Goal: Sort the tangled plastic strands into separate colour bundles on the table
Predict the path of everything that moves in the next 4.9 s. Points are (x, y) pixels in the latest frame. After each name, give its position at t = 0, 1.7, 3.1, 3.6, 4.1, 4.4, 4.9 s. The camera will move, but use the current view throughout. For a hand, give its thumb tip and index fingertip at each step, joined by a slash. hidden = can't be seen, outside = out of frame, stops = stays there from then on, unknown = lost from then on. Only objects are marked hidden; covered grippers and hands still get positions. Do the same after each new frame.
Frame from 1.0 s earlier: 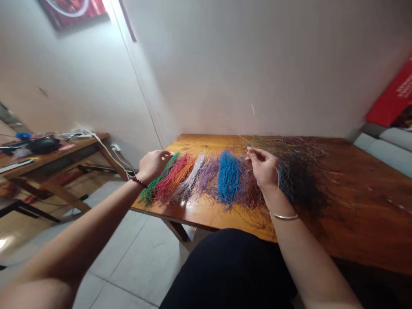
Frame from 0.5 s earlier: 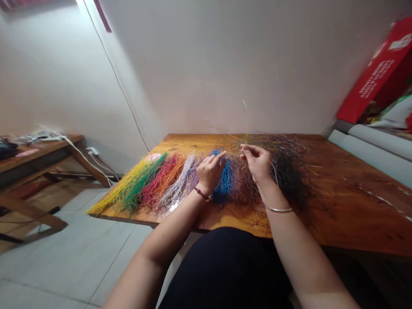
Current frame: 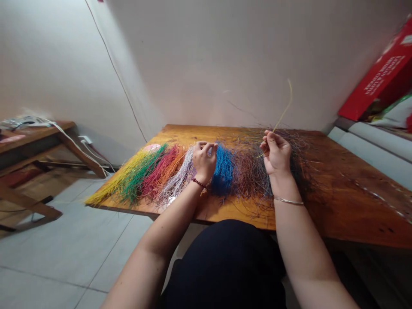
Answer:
small bunch of mixed plastic strands: (272, 132) (267, 134) (263, 138) (260, 137) stops
right hand: (267, 135)/(268, 134) (265, 139)/(263, 138) (262, 142)/(257, 141) (260, 142)/(256, 141) stops

